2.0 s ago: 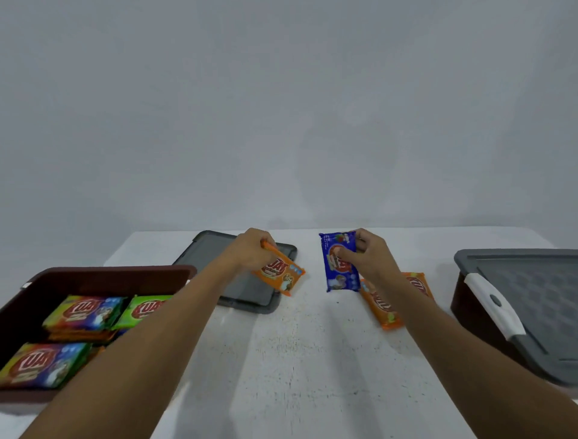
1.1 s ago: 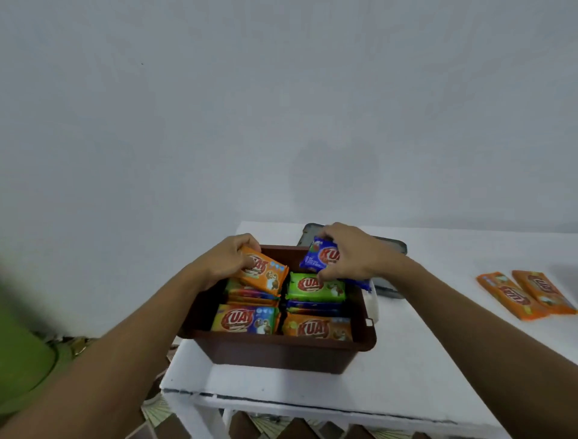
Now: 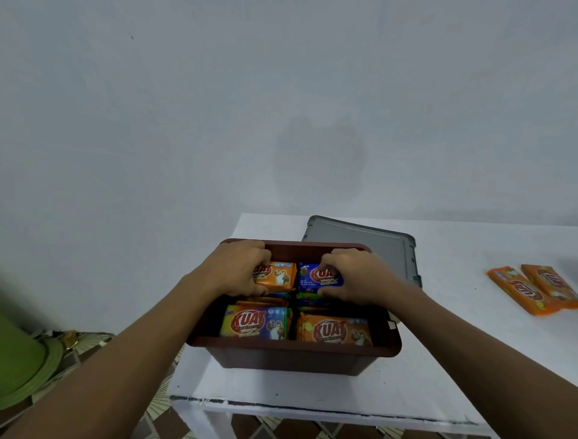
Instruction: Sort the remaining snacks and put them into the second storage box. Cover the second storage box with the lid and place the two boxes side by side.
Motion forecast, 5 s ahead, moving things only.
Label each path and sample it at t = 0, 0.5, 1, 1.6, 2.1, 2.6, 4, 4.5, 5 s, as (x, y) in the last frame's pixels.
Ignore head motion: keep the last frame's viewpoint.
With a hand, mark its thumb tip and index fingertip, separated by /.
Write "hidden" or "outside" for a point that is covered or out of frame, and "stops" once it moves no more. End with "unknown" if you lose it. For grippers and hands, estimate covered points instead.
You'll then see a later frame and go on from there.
orange snack packet: (523, 290) (523, 290) (499, 296) (472, 300) (462, 306) (414, 276) (252, 320) stops
orange snack packet: (553, 284) (553, 284) (553, 284) (543, 298) (535, 316) (488, 289) (334, 328) stops
gray plastic lid: (363, 249) (363, 249) (363, 249) (363, 249) (363, 249) (363, 249) (363, 249) (360, 250) (355, 219)
left hand: (270, 292)/(267, 265) (401, 261)/(389, 258) (517, 307)/(488, 290) (486, 314)/(470, 288) (491, 323)/(469, 300) (448, 268)/(430, 267) (312, 267)/(310, 260) (335, 207)/(328, 210) (301, 155)/(299, 187)
right hand: (317, 290)/(320, 268) (477, 302)/(473, 282) (561, 308)/(541, 287) (558, 315)/(562, 313) (548, 328)/(538, 292) (492, 272)/(482, 270) (355, 255)/(351, 256) (411, 237)/(409, 236) (426, 199)/(423, 199)

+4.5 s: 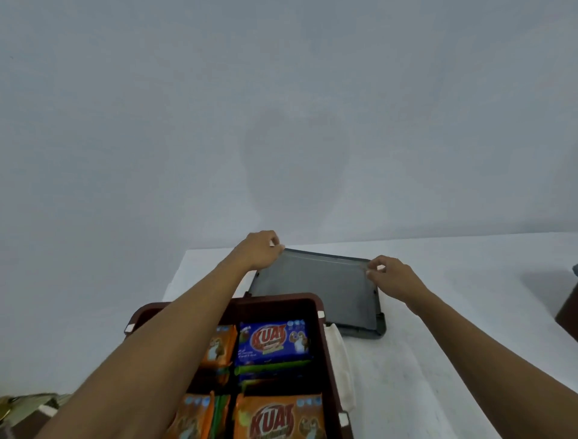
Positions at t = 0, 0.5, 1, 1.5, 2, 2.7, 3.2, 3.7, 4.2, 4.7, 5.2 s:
gray plastic lid: (316, 290) (305, 257) (248, 299) (227, 358) (230, 360) (382, 332) (396, 329) (400, 333) (406, 321) (373, 256) (364, 227)
brown storage box: (244, 376) (244, 376) (244, 376) (244, 376) outside (388, 407) (401, 404) (410, 411) (414, 395) (380, 308) (368, 270)
left hand: (282, 243)/(277, 247) (235, 189)/(241, 223) (153, 311)/(155, 271) (136, 343)/(126, 324) (134, 351)/(113, 334) (306, 322)/(269, 307) (327, 335)/(303, 314) (342, 335)/(311, 313) (378, 333)/(342, 324) (337, 262)/(326, 258) (332, 232)/(321, 225)
right hand: (369, 272)/(367, 268) (380, 229)/(379, 227) (332, 303)/(329, 276) (312, 344)/(312, 336) (311, 343)/(317, 330) (469, 333)/(467, 333) (485, 320)/(483, 310) (503, 323)/(481, 308) (502, 327)/(487, 324) (442, 253)/(431, 249) (422, 223)/(411, 224)

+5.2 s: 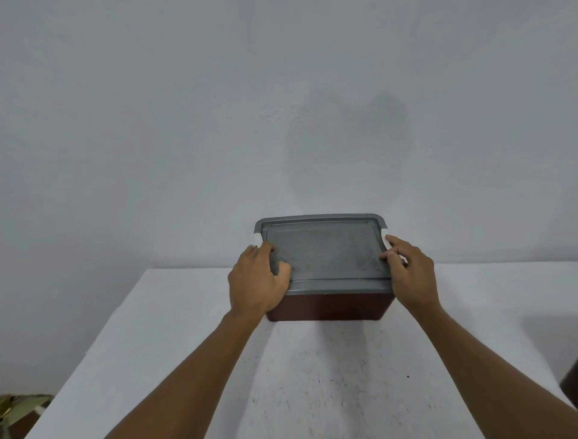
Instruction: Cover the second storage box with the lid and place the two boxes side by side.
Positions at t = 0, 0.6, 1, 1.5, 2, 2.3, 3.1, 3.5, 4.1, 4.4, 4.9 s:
brown storage box: (328, 304) (332, 304) (333, 304) (337, 302) (317, 300) stops
brown storage box with gray lid: (571, 385) (571, 385) (571, 385) (571, 385) (571, 385) outside outside (557, 315) (513, 276) (501, 267) (498, 270)
left hand: (280, 261)/(272, 251) (285, 262)/(281, 248) (284, 264)/(282, 255) (318, 272)/(305, 278) (555, 370)/(537, 379) outside outside/(548, 362) (504, 343)/(490, 310) (460, 303)/(438, 280) (436, 289)/(418, 270) (421, 290)/(406, 257)
right hand: (391, 252)/(381, 252) (401, 257)/(395, 269) (408, 258)/(394, 254) (430, 287)/(427, 276) outside outside outside (573, 342)/(536, 314) (525, 297)/(497, 287) (511, 284)/(482, 273) (491, 280)/(481, 271)

